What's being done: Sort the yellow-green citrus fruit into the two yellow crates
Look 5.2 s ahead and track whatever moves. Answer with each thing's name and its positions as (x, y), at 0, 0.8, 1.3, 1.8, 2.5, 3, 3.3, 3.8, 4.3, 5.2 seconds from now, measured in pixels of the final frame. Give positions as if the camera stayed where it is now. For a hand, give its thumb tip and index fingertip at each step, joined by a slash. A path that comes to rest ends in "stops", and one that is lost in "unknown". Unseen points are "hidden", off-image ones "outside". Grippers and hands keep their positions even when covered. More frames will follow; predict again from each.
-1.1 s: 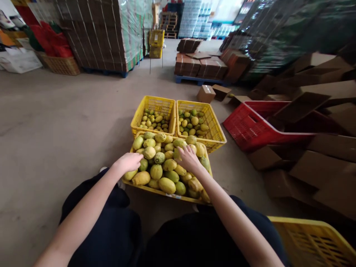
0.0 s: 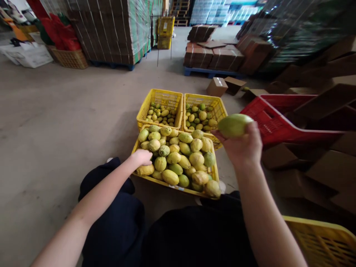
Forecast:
green citrus fruit: (234, 125) (211, 144) (189, 142) (186, 142) (193, 142) (191, 143) (190, 143) (194, 139) (184, 142) (185, 137)
bumpy yellow citrus fruit: (145, 169) (152, 158) (170, 143) (166, 139) (171, 138) (168, 142) (171, 141) (175, 138) (173, 136) (167, 133)
left hand: (150, 163)/(149, 161) (156, 156)/(153, 153) (168, 142)/(169, 141) (169, 141)/(168, 135) (172, 131)/(178, 130) (163, 125)/(180, 130) (165, 130)/(178, 131) (171, 131)/(178, 129) unknown
right hand: (245, 122)/(235, 120) (218, 128)/(200, 137) (194, 131)/(182, 139) (188, 139)/(191, 128) (189, 140)/(193, 131) unknown

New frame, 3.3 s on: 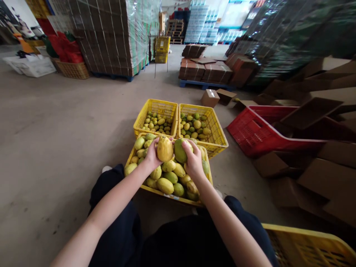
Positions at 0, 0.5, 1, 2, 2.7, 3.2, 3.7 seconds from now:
green citrus fruit: (181, 151) (185, 147) (176, 150) (177, 145) (180, 150) (176, 151) (173, 153)
bumpy yellow citrus fruit: (165, 149) (168, 146) (166, 144) (160, 141) (163, 146) (162, 147) (159, 150)
right hand: (182, 141)/(181, 142) (185, 140)/(187, 139) (181, 143)/(181, 141) (177, 142)/(180, 135) (169, 152)/(175, 142) (175, 144)/(175, 142) (177, 143)/(174, 147)

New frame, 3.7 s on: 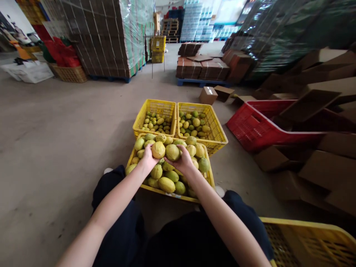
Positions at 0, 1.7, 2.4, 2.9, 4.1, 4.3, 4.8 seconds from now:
green citrus fruit: (172, 152) (158, 144) (161, 148) (160, 148) (165, 143) (162, 144) (160, 145)
bumpy yellow citrus fruit: (159, 150) (166, 156) (175, 149) (176, 151) (188, 150) (186, 151) (183, 151)
left hand: (154, 141)/(155, 142) (152, 137)/(157, 138) (154, 138)/(164, 143) (156, 137)/(159, 138) (159, 136)/(169, 133) (158, 138)/(165, 133) (156, 139)/(164, 134)
right hand: (176, 142)/(174, 146) (159, 165)/(163, 145) (168, 154)/(174, 142) (168, 156)/(174, 144) (195, 141)/(184, 143) (193, 142)/(183, 143) (190, 143)/(183, 142)

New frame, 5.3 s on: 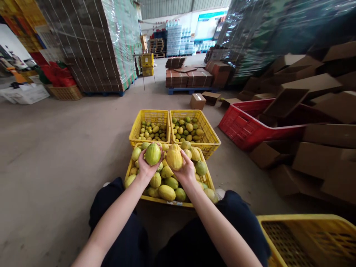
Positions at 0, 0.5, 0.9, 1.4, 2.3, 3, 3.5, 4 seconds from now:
green citrus fruit: (152, 154) (152, 154) (158, 157) (162, 178) (141, 173) stops
bumpy yellow citrus fruit: (174, 157) (173, 157) (177, 155) (196, 148) (173, 184) (168, 172) stops
large ribbed yellow citrus fruit: hidden hidden hidden hidden hidden hidden (158, 146) (165, 132)
left hand: (147, 146)/(154, 141) (146, 146)/(151, 141) (153, 151)/(158, 148) (170, 166)/(169, 169) (128, 158)/(131, 159) (128, 183)/(127, 181) (123, 181)/(122, 178) (124, 180)/(124, 176)
right hand: (179, 150)/(177, 147) (177, 151)/(178, 148) (182, 149)/(182, 145) (203, 142)/(201, 139) (168, 173)/(167, 177) (165, 160)/(165, 157) (158, 151)/(156, 142) (167, 133)/(172, 132)

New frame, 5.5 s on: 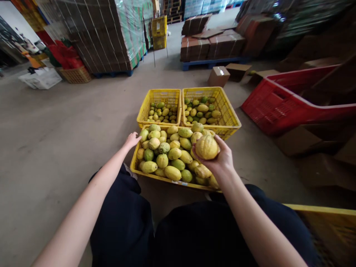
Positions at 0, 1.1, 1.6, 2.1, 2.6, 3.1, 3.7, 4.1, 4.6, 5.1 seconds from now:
large ribbed yellow citrus fruit: (207, 147) (198, 147) (200, 142) (218, 143) (232, 140) (215, 143) (191, 148) (195, 144) (197, 147) (188, 147)
pale green citrus fruit: hidden (178, 134) (173, 135) (179, 141) (178, 143) (178, 143) hidden hidden hidden hidden
striped yellow-green citrus fruit: hidden hidden hidden hidden (187, 133) (188, 121) (173, 146) (178, 142) (179, 146) (171, 147)
left hand: (140, 137)/(138, 135) (182, 139)/(175, 128) (178, 138)/(176, 133) (181, 150)/(184, 139) (186, 138)/(189, 131) (189, 118)/(183, 116) (178, 145)/(176, 139) (185, 146)/(181, 133) (185, 152)/(183, 136) (165, 137)/(176, 147)
right hand: (213, 135)/(207, 135) (204, 134)/(199, 134) (207, 131)/(201, 131) (229, 133)/(220, 130) (247, 131)/(236, 128) (225, 132)/(219, 131) (195, 137)/(194, 139) (203, 135)/(198, 134) (203, 139)/(198, 135) (190, 139)/(190, 139)

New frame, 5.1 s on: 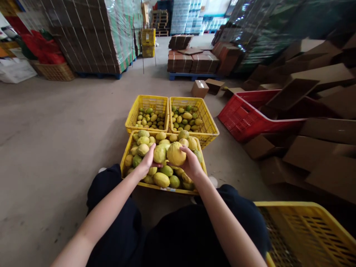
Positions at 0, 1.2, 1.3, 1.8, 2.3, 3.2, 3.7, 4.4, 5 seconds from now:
striped yellow-green citrus fruit: (160, 154) (158, 152) (158, 151) (151, 153) (152, 153) (153, 150) stops

